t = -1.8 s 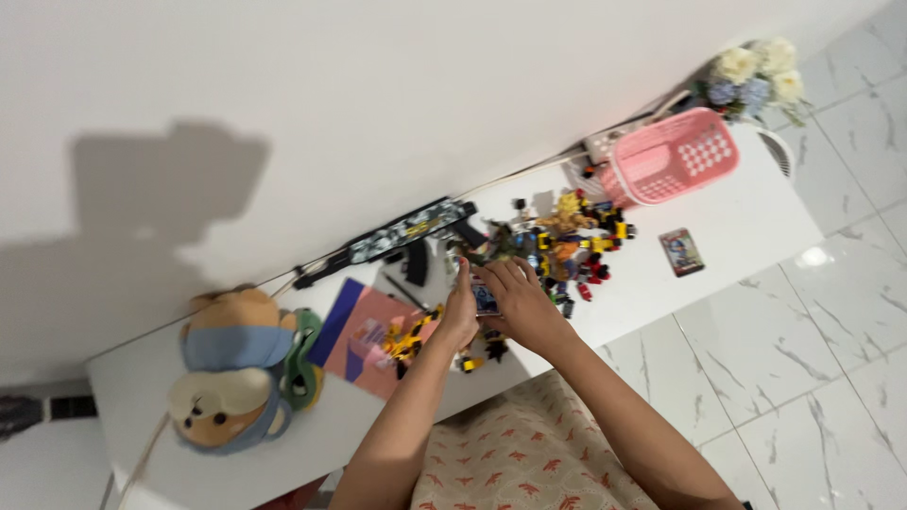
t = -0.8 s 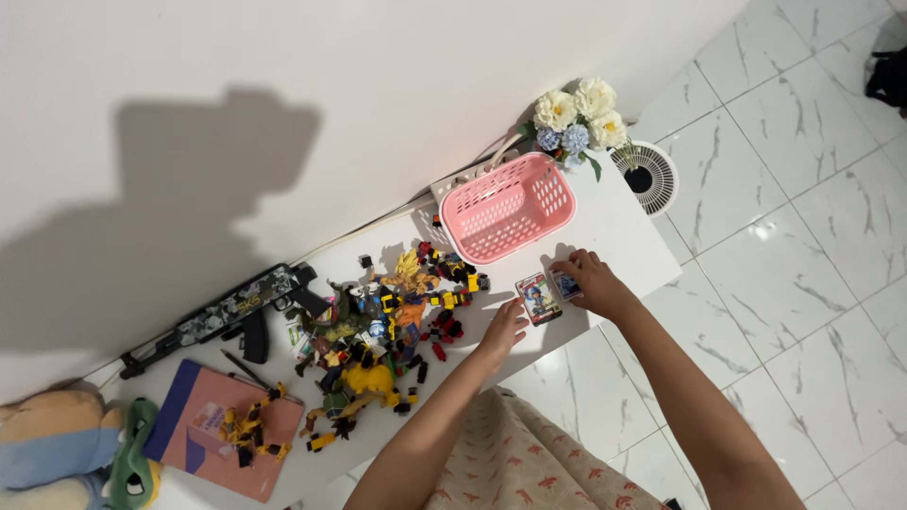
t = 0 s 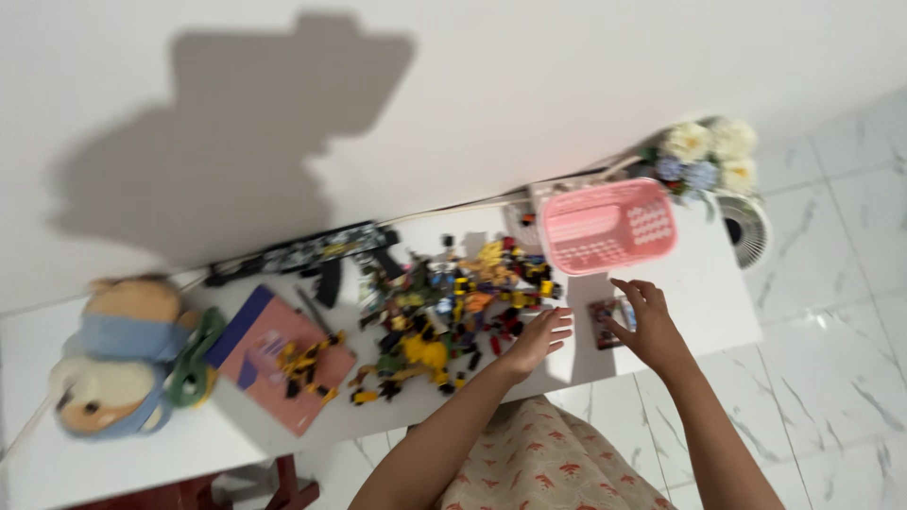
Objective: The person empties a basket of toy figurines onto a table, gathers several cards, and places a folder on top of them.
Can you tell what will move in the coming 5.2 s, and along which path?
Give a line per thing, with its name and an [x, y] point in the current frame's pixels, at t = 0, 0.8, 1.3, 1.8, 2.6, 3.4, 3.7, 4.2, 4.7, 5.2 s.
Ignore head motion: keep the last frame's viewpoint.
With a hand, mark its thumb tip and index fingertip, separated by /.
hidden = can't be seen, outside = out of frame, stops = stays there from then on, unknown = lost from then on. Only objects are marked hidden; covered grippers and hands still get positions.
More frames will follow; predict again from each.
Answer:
bunch of white-bordered picture cards: hidden hidden hidden [351, 299] [352, 320] [353, 318] [337, 316] [340, 312] [346, 311] [352, 311]
left hand: [556, 310]/[568, 314] [334, 308]/[351, 301] [330, 309]/[351, 304] [332, 309]/[327, 293] [351, 321]/[355, 319] [354, 320]/[360, 322] [337, 316]/[348, 313] [339, 314]/[349, 310] [349, 315]/[359, 314] [354, 313]/[358, 315]
right hand: [607, 324]/[613, 281] [369, 305]/[354, 297] [377, 297]/[375, 292] [356, 300]/[357, 302] [379, 330]/[382, 306] [389, 325]/[378, 295] [379, 320]/[374, 299] [385, 314]/[392, 303] [370, 317]/[378, 311] [385, 307]/[391, 299]

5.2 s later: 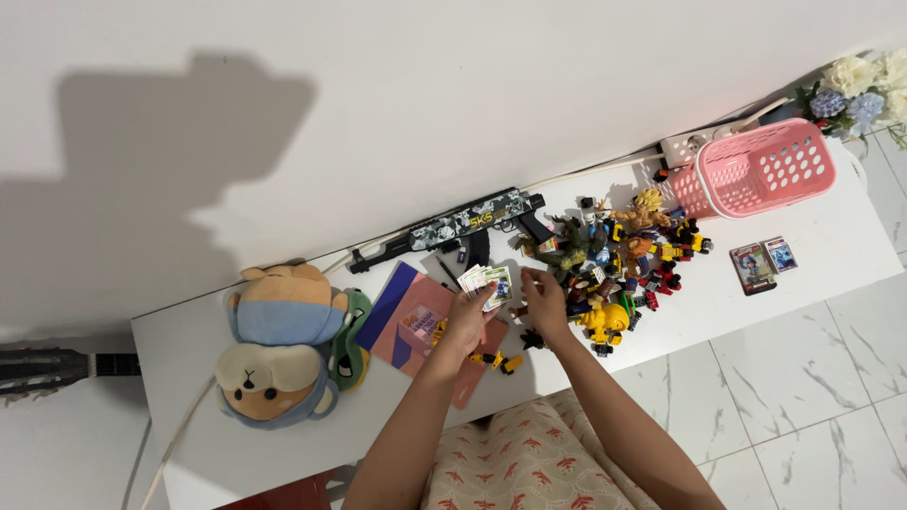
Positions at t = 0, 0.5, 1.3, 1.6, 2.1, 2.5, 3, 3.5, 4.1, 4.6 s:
bunch of white-bordered picture cards: [488, 285] [487, 286] [488, 285] [486, 287] [482, 285] [477, 286] [491, 291] [499, 292] [531, 299] [589, 295]
dark green dinosaur figure: [570, 256] [570, 256] [575, 220] [568, 211] stops
left hand: [493, 286]/[492, 289] [492, 286]/[493, 284] [492, 285]/[495, 285] [491, 286]/[494, 282] [487, 284]/[489, 281] [481, 291]/[481, 279] [492, 295]/[494, 299] [503, 295]/[513, 292] [521, 275]/[541, 280] [577, 260]/[600, 282]
right hand: [524, 277]/[522, 271] [532, 270]/[529, 254] [537, 262]/[526, 245] [531, 276]/[524, 245] [512, 276]/[517, 250] [520, 277]/[518, 261] [515, 294]/[515, 258] [515, 293]/[512, 259] [548, 332]/[538, 260] [634, 317]/[627, 261]

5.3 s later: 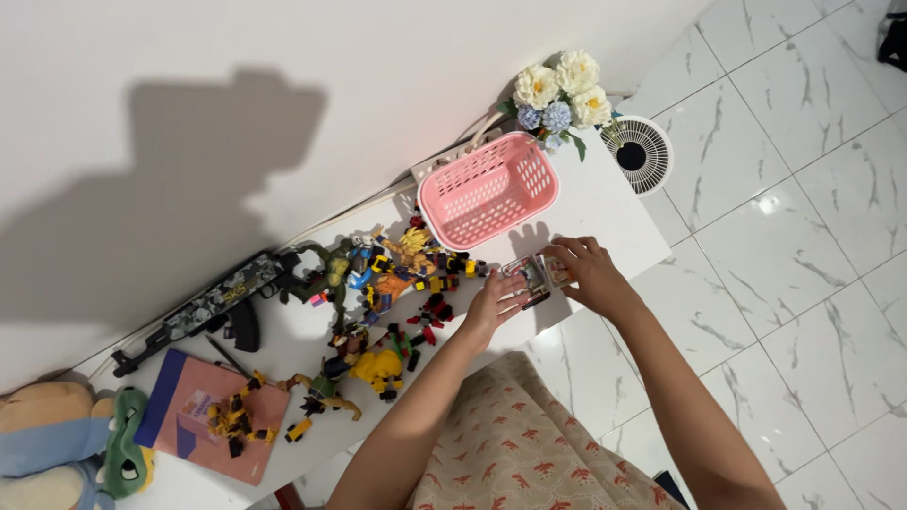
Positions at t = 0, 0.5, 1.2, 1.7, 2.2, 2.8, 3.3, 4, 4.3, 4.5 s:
bunch of white-bordered picture cards: [558, 269] [559, 265] [572, 236] stops
yellow and black robot figure: [238, 417] [238, 417] [238, 417] [238, 417] [238, 417] [213, 407] [201, 384] [186, 358] [171, 367] [171, 367]
left hand: [493, 270]/[523, 278] [492, 267]/[517, 272] [435, 276]/[451, 270] [318, 371]/[326, 353] [245, 453]/[253, 433] [243, 428]/[212, 429] [234, 415]/[226, 415] [231, 412]/[221, 405] [247, 422]/[219, 399] [253, 434]/[221, 409]
right hand: [566, 293]/[546, 252] [572, 283]/[550, 245] [496, 296]/[487, 265] [355, 375]/[329, 356] [257, 435]/[234, 419] [252, 422]/[207, 406] [250, 385]/[211, 366] [252, 340]/[234, 316] [248, 362]/[233, 350] [248, 358]/[235, 349]

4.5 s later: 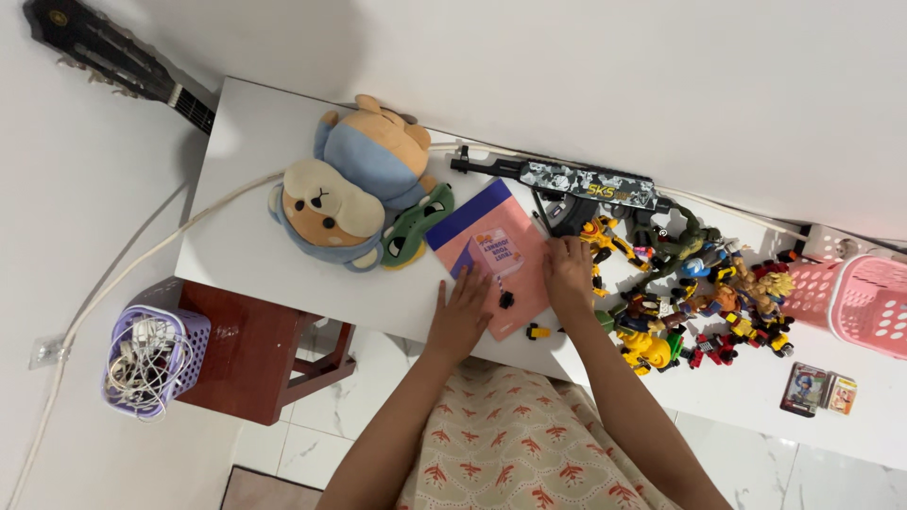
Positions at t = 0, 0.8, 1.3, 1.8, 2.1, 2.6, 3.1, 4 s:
pink notebook with blue spine: [496, 256] [482, 269] [486, 272] [497, 265] [515, 259] [564, 264] [636, 316] [494, 445]
small black toy piece: [506, 299] [539, 247] [535, 228] stops
left hand: [490, 315]/[487, 275] [476, 316]/[466, 284] [469, 289]/[440, 273] [461, 276]/[440, 267] [467, 271]/[460, 257] [512, 271]/[501, 241] [586, 313]/[582, 278] [438, 484]/[436, 446]
right hand: [548, 257]/[549, 241] [530, 262]/[526, 246] [523, 280]/[533, 253] [528, 267]/[526, 256] [558, 265]/[551, 249] [603, 280]/[604, 255] [687, 343]/[684, 316] [542, 436]/[529, 415]

